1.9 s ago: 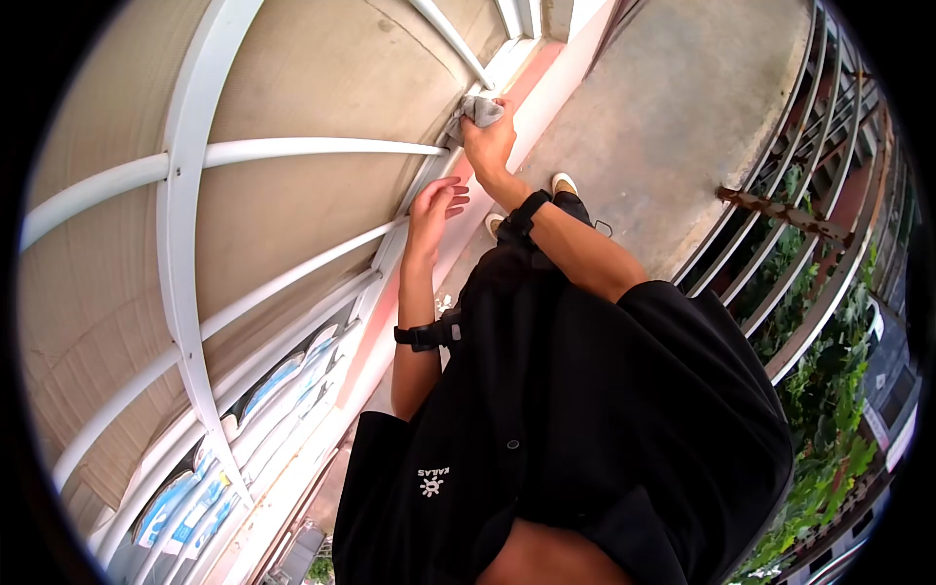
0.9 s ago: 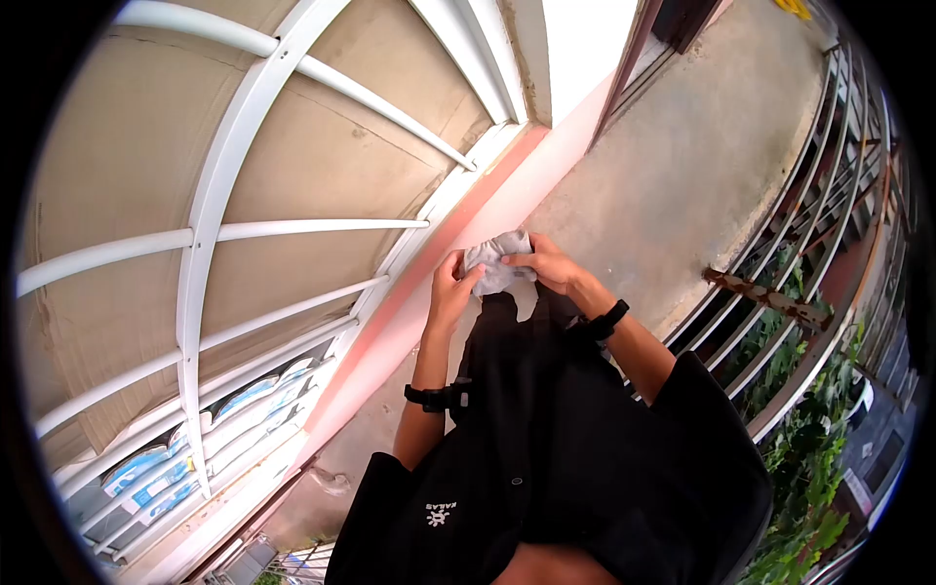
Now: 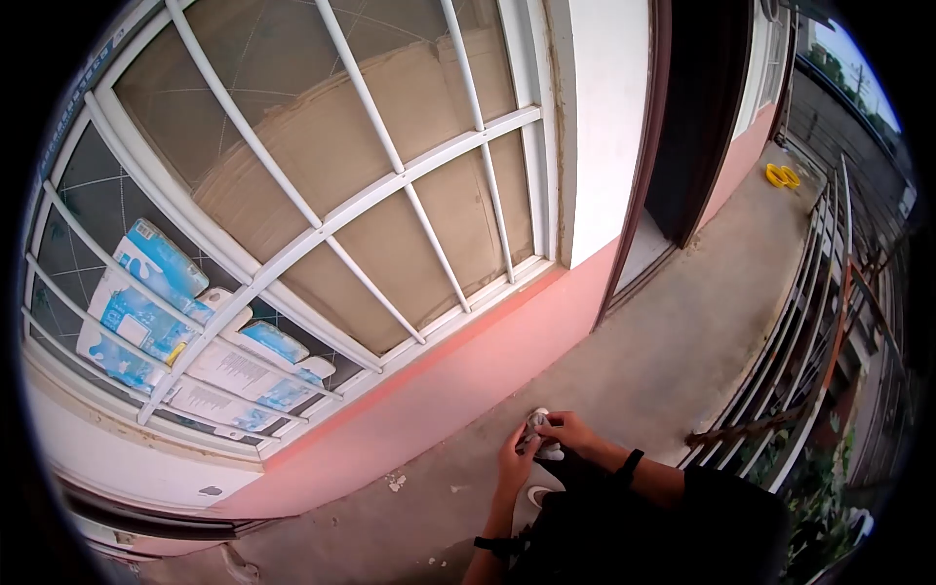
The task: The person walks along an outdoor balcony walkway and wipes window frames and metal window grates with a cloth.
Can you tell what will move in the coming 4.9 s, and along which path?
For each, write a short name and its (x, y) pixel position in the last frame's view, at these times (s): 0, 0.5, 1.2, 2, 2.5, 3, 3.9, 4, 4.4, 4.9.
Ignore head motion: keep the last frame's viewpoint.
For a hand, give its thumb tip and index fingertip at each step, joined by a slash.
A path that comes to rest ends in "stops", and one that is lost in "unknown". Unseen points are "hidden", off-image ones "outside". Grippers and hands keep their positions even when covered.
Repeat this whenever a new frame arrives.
gray cloth: (543, 433) (550, 470) (635, 405) (574, 335) (529, 120) (521, 110) (548, 121) (550, 137) (582, 153) (556, 148)
left hand: (539, 438)/(530, 423) (517, 449)/(521, 444) (638, 400)/(620, 385) (569, 330)/(561, 309) (486, 338)/(492, 327) (477, 337)/(485, 330) (503, 343)/(510, 337) (502, 342)/(509, 336) (493, 366)/(500, 358) (499, 356)/(505, 349)
right hand: (542, 428)/(539, 425) (559, 449)/(559, 456) (644, 390)/(629, 394) (576, 325)/(571, 308) (540, 119)/(542, 100) (539, 114)/(531, 99) (551, 103)/(542, 97) (545, 105)/(541, 104) (569, 116)/(552, 113) (554, 123)/(535, 114)

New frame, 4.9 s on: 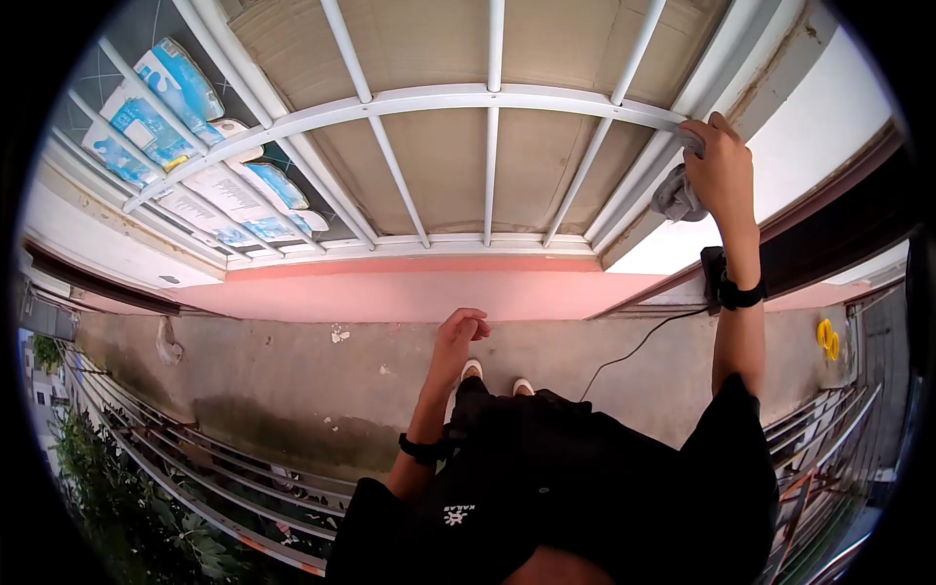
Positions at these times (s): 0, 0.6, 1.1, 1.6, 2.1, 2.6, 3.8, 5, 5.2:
gray cloth: (680, 181) (484, 385) (445, 278) (382, 113) (393, 109) (327, 125) (159, 488) (137, 426) (135, 413)
left hand: (480, 321)/(489, 318) (491, 392)/(482, 381) (388, 419)/(386, 402) (326, 408)/(332, 400) (330, 395)/(336, 387) (326, 403)/(333, 395) (247, 459)/(247, 453) (142, 434)/(143, 431) (136, 422)/(137, 418)
right hand: (699, 157)/(686, 131) (496, 382)/(488, 357) (457, 272)/(459, 253) (388, 128)/(391, 103) (398, 116)/(410, 93) (340, 140)/(339, 111) (250, 456)/(247, 453) (137, 425)/(136, 422) (131, 410)/(133, 408)

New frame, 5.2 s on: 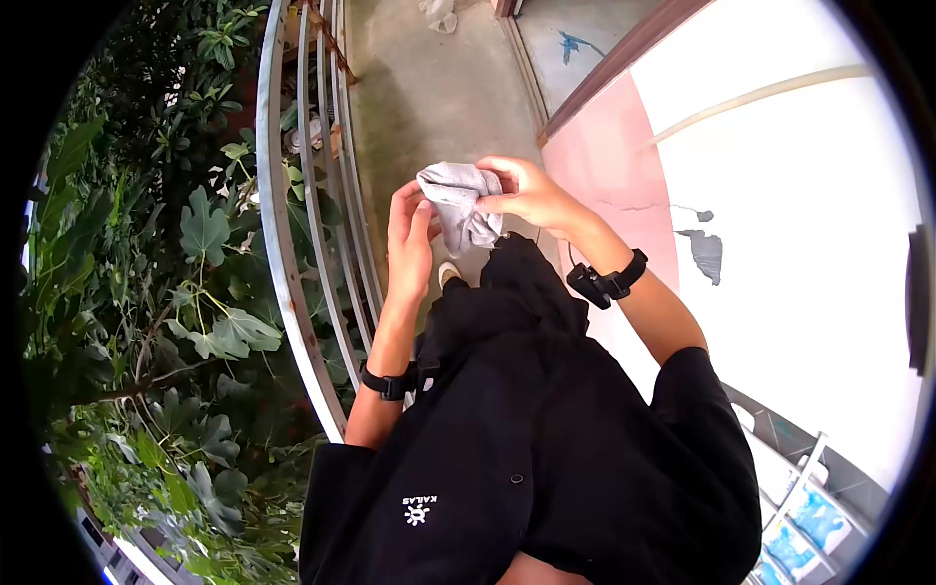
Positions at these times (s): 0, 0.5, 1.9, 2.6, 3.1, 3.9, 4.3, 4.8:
gray cloth: (461, 202) (435, 18) outside outside outside outside outside hidden
left hand: (429, 201)/(434, 183) (419, 7)/(432, 13) outside outside outside outside outside unknown
right hand: (478, 207)/(467, 180) (468, 4)/(461, 7) outside unknown

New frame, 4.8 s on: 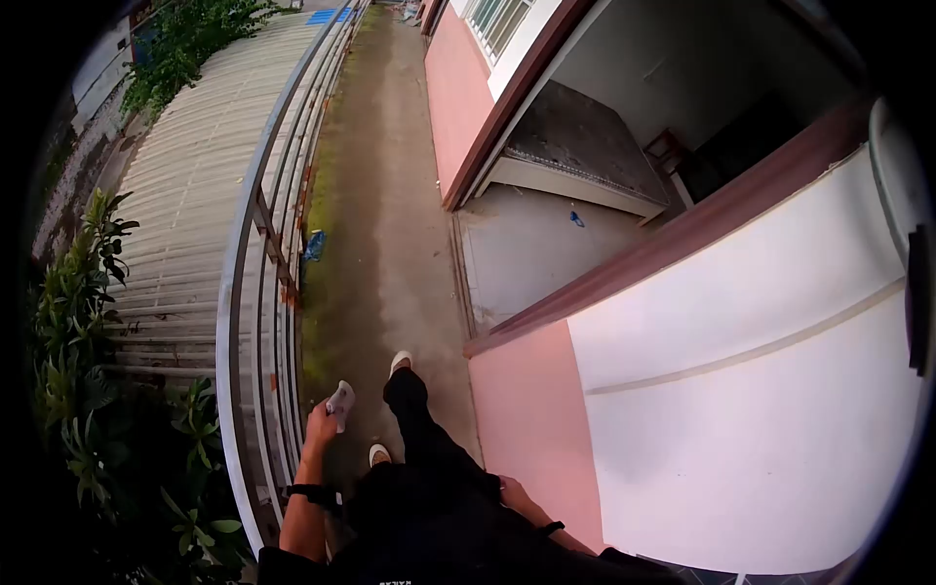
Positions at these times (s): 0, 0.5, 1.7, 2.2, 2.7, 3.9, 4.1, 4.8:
gray cloth: (341, 404) (356, 256) (433, 59) (451, 29) (462, 23) (479, 28) stops
left hand: (344, 410)/(343, 398) (354, 263)/(361, 259) (429, 51)/(430, 55) (446, 27)/(448, 31) (458, 21)/(462, 24) (481, 31)/(479, 34) stops
right hand: (497, 479)/(495, 482) (449, 272)/(451, 276) (441, 59)/(445, 64) (451, 27)/(453, 30) (467, 22)/(471, 24) (481, 22)/(482, 25) (482, 25)/(482, 28) (474, 20)/(475, 23)

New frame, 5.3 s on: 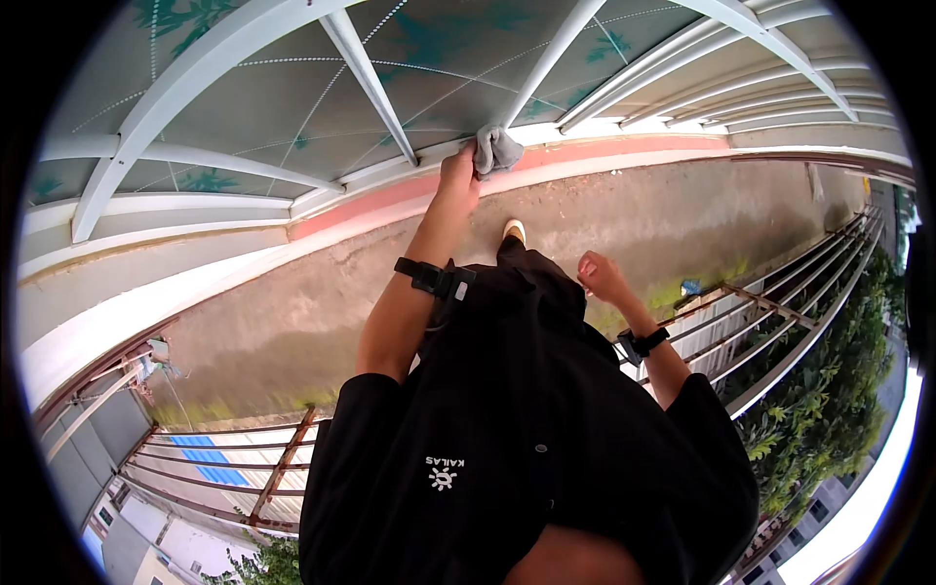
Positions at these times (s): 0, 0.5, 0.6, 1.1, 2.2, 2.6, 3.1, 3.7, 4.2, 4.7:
gray cloth: (497, 151) (463, 190) (442, 204) (393, 268) (399, 259) (398, 254) (386, 257) (386, 247) (394, 246) (393, 253)
black smartphone: hidden hidden hidden hidden hidden hidden (764, 303) (829, 317) stops
left hand: (477, 136)/(484, 135) (462, 176)/(475, 178) (445, 196)/(457, 195) (399, 261)/(407, 256) (401, 251)/(409, 246) (406, 248)/(410, 245) (391, 251)/(397, 248) (393, 242)/(395, 241) (403, 243)/(404, 243) (398, 248)/(403, 248)
right hand: (579, 275)/(590, 277) (616, 249)/(624, 240) (610, 289)/(610, 268) (570, 370)/(574, 358) (575, 321)/(570, 306) (557, 303)/(551, 283) (760, 345)/(766, 323) (822, 356)/(829, 334) stops

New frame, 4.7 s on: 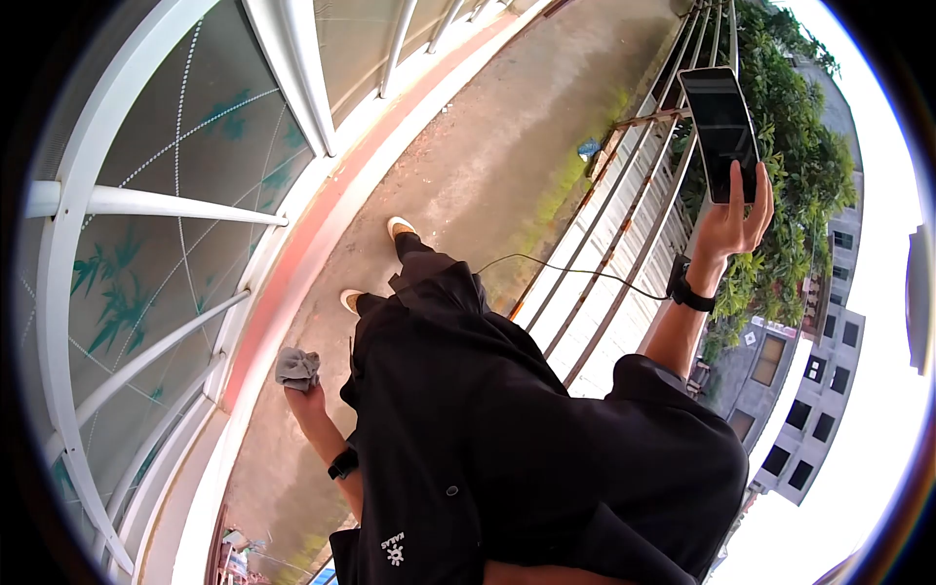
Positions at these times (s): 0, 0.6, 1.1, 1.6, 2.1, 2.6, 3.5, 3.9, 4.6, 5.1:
gray cloth: (297, 369) (301, 368) (303, 369) (307, 370) (311, 386) (315, 352) (314, 297) (285, 325) (294, 348) (294, 330)
black smartphone: (721, 132) (710, 136) (705, 138) (511, 278) (474, 310) hidden hidden hidden hidden hidden
left hand: (297, 361)/(300, 359) (301, 364)/(302, 358) (302, 365)/(305, 358) (306, 367)/(309, 360) (308, 380)/(312, 375) (303, 348)/(311, 335) (295, 298)/(294, 293) (260, 326)/(264, 321) (262, 352)/(269, 330) (276, 347)/(264, 327)
right hand: (749, 187)/(739, 160) (752, 186)/(741, 167) (745, 187)/(745, 174) (552, 275)/(542, 266) (490, 314)/(473, 300) (447, 282)/(434, 271) (310, 285)/(303, 277) (289, 315)/(282, 305) (286, 333)/(280, 320) (290, 306)/(289, 292)

